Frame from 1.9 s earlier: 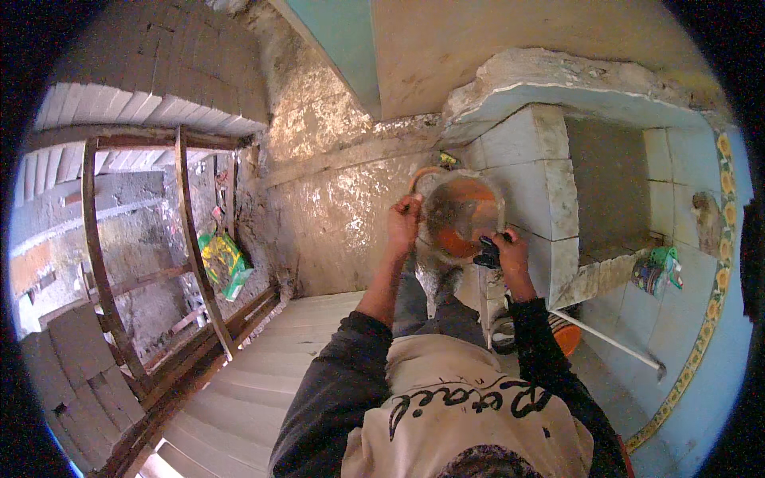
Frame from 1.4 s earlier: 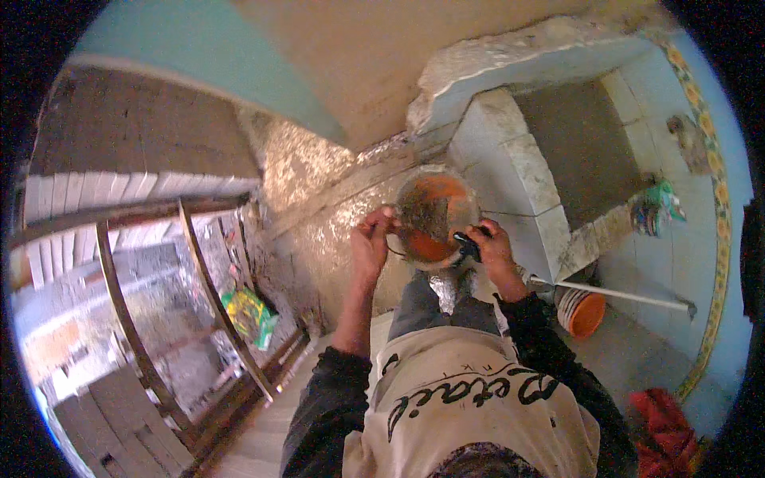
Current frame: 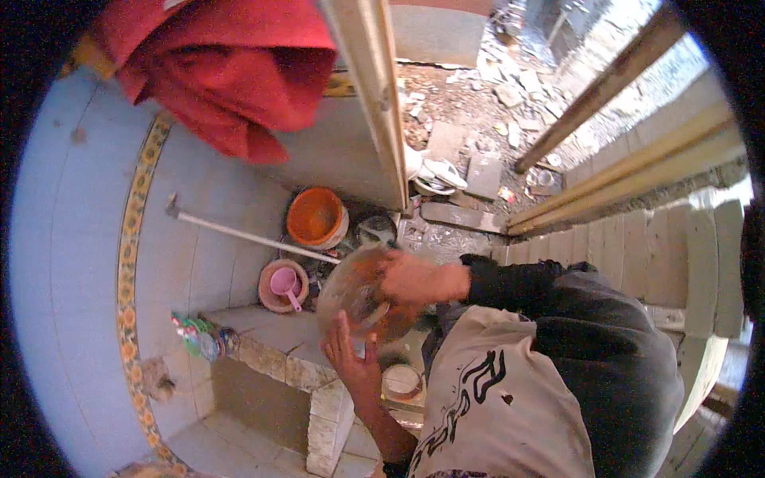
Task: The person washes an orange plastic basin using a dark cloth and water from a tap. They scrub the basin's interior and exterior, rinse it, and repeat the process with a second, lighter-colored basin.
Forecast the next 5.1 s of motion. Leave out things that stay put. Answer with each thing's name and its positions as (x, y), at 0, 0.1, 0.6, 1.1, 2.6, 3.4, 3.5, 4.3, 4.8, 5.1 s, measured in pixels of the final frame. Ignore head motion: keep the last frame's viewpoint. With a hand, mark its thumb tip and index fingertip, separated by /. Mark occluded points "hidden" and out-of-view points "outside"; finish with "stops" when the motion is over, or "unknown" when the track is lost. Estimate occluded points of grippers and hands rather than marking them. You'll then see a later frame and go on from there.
orange plastic bucket: (368, 299) (395, 268) (551, 146) (555, 120) (547, 113) (519, 97) (543, 101) (459, 190) (376, 274) (316, 321)
dark cloth: hidden hidden (565, 180) (561, 158) (560, 143) (547, 122) hidden hidden hidden hidden
left hand: (371, 336)/(348, 319) (376, 321)/(350, 302) (399, 314)/(384, 300) (401, 263)/(385, 255) (394, 259)/(381, 247) (390, 266)/(377, 260) (389, 262)/(377, 256) (412, 243)/(406, 246) (383, 313)/(368, 309) (344, 357)/(322, 359)
right hand: (392, 307)/(383, 298) (424, 268)/(418, 258) (575, 156)/(564, 157) (578, 142)/(571, 139) (572, 107)/(573, 112) (555, 95)/(555, 102) (568, 100)/(569, 107) (482, 193)/(481, 187) (432, 301)/(419, 300) (402, 313)/(383, 316)

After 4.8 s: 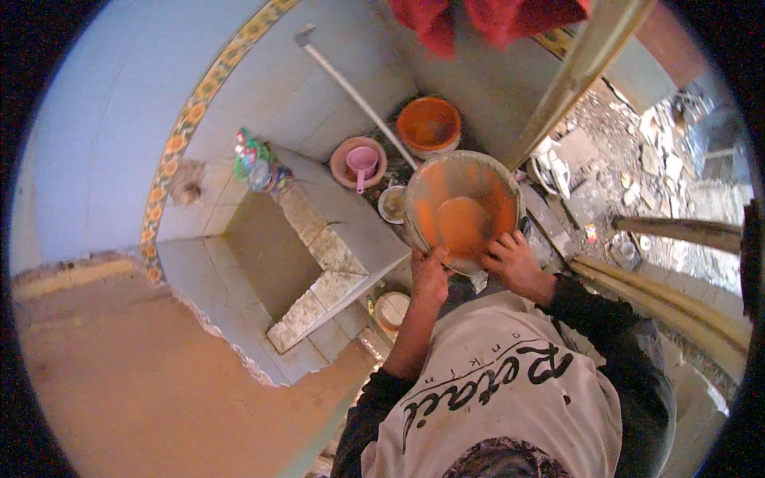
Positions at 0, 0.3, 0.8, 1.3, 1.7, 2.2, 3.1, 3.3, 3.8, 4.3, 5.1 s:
orange plastic bucket: (463, 212) (385, 214) (267, 285) (254, 274) (267, 260) (276, 254) (247, 263) (250, 248) (255, 265) (265, 268) (278, 273)
dark cloth: hidden hidden (434, 212) (302, 253) (296, 241) (289, 257) (308, 225) (292, 228) (253, 235) (277, 266) (281, 237)
left hand: (444, 247)/(431, 235) (385, 262)/(364, 250) (291, 306)/(275, 312) (270, 284)/(263, 292) (290, 276)/(286, 278) (297, 268)/(297, 268) (262, 269)/(250, 281) (253, 262)/(260, 267) (256, 268)/(271, 269) (260, 280)/(275, 272) (282, 285)/(285, 283)
right hand: (492, 269)/(483, 259) (464, 260)/(447, 250) (411, 178)/(414, 185) (294, 243)/(296, 243) (302, 250)/(299, 242) (284, 255)/(283, 252) (306, 223)/(307, 216) (322, 236)/(316, 232) (258, 241)/(255, 230) (284, 277)/(278, 273) (278, 249)/(286, 239)

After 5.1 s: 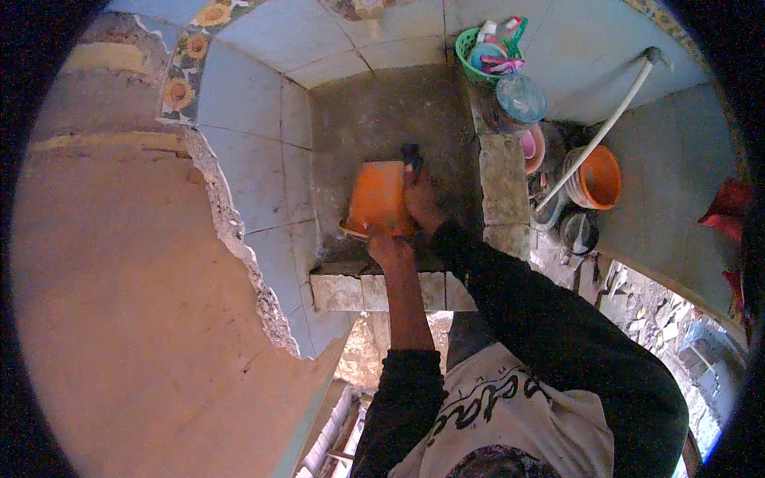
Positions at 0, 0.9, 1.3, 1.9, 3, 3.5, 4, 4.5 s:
orange plastic bucket: (379, 200) (399, 221) (385, 209) (373, 209) (382, 188) (401, 195) (369, 215) (373, 201)
dark cloth: (411, 159) (367, 169) (392, 164) (412, 159) (386, 212) (426, 160) (400, 168) (403, 160)
left hand: (380, 221)/(375, 214) (376, 201)/(372, 207) (365, 201)/(370, 206) (349, 228)/(355, 221) (349, 217)/(369, 205) (374, 208)/(377, 208) (365, 229)/(353, 226) (356, 210)/(344, 206)
right hand: (401, 172)/(409, 163) (374, 190)/(375, 185) (392, 182)/(396, 178) (406, 170)/(401, 166) (390, 235)/(383, 222) (412, 155)/(409, 150) (410, 175)/(409, 166) (407, 174)/(408, 157)

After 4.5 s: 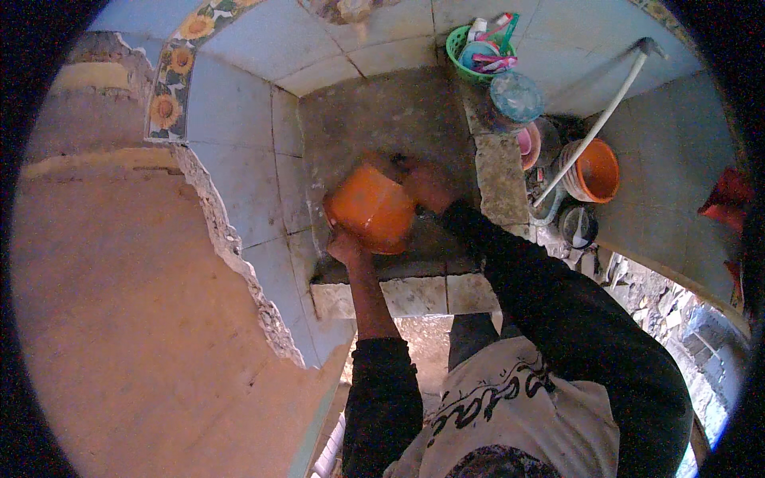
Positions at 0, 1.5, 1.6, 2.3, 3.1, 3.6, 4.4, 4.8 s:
orange plastic bucket: (372, 206) (370, 220) (369, 221) (370, 204) (364, 218) (383, 210) (389, 218) (387, 215)
dark cloth: (400, 163) (380, 175) (376, 177) (399, 186) (388, 181) (413, 164) (382, 177) (382, 172)
left hand: (356, 215)/(344, 211) (342, 230)/(340, 222) (332, 233)/(333, 225) (376, 234)/(344, 227) (365, 250)/(340, 242) (378, 233)/(360, 229) (343, 204)/(345, 209) (347, 218)/(349, 222)
right hand: (405, 177)/(405, 160) (390, 180)/(384, 175) (382, 183)/(376, 178) (402, 183)/(405, 178) (390, 181)/(391, 175) (398, 191)/(401, 177) (360, 175)/(364, 188) (371, 167)/(370, 179)

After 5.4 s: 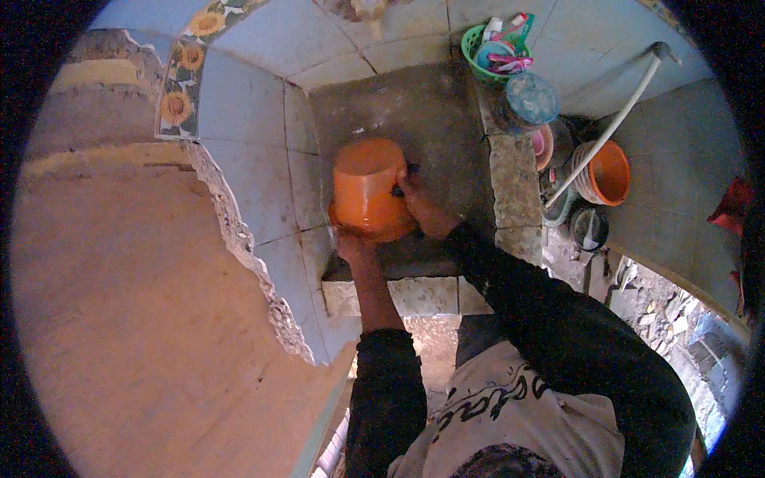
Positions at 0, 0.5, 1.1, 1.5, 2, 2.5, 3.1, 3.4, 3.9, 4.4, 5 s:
orange plastic bucket: (371, 190) (406, 187) (375, 175) (388, 174) (400, 181) (408, 187) (406, 198) (410, 200) (419, 208) (431, 223) (430, 215)
dark cloth: (404, 180) (442, 160) (406, 196) (416, 193) (426, 211) (420, 163) (448, 164) (451, 158) (384, 197) (408, 192) (410, 186)
left hand: (335, 220)/(339, 205) (378, 209)/(377, 194) (348, 209)/(358, 194) (372, 196)/(388, 187) (389, 208)/(393, 205) (399, 214)/(391, 209) (436, 220)/(418, 205) (383, 211)/(369, 211) (400, 216)/(391, 205) (409, 220)/(393, 207) (406, 223)/(397, 220)
right hand: (405, 169)/(393, 167) (446, 126)/(422, 141) (412, 196)/(412, 177) (417, 197)/(414, 183) (427, 199)/(425, 200) (417, 167)/(421, 149) (430, 169)/(432, 159) (447, 172)/(441, 155) (387, 192)/(383, 182) (405, 172)/(404, 162) (406, 163)/(407, 159)

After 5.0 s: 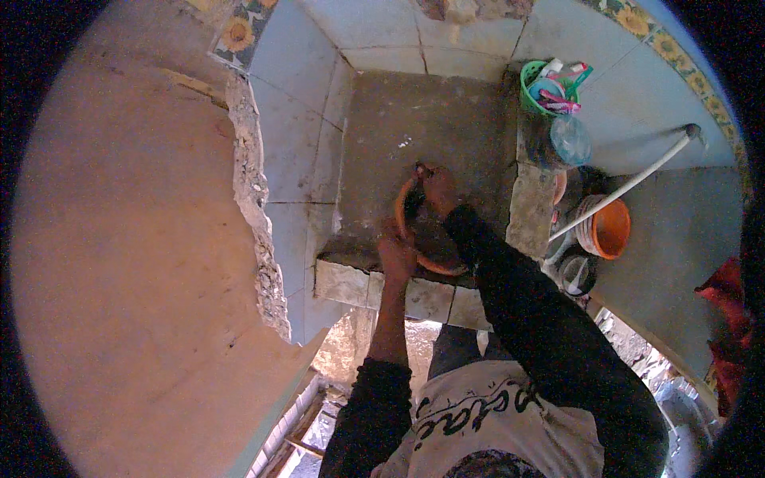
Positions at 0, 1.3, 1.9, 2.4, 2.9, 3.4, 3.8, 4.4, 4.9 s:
orange plastic bucket: (433, 225) (413, 230) (416, 227) (417, 233) (424, 233) (412, 239) (418, 244) (409, 235) (416, 239)
dark cloth: (415, 195) (373, 203) (400, 185) (418, 194) (436, 246) (416, 193) (383, 201) (393, 181) (388, 198)
left hand: (408, 228)/(399, 223) (398, 237)/(393, 240) (397, 246)/(384, 241) (380, 239)/(386, 245) (406, 215)/(402, 211) (391, 231)/(370, 220) (399, 228)/(391, 215) (410, 222)/(398, 203) (409, 226)/(400, 212)
right hand: (416, 171)/(418, 168) (374, 208)/(370, 201) (399, 184)/(395, 169) (420, 199)/(422, 190) (432, 237)/(432, 222) (415, 181)/(417, 171) (391, 210)/(390, 203) (392, 187)/(393, 188) (388, 196)/(391, 200)

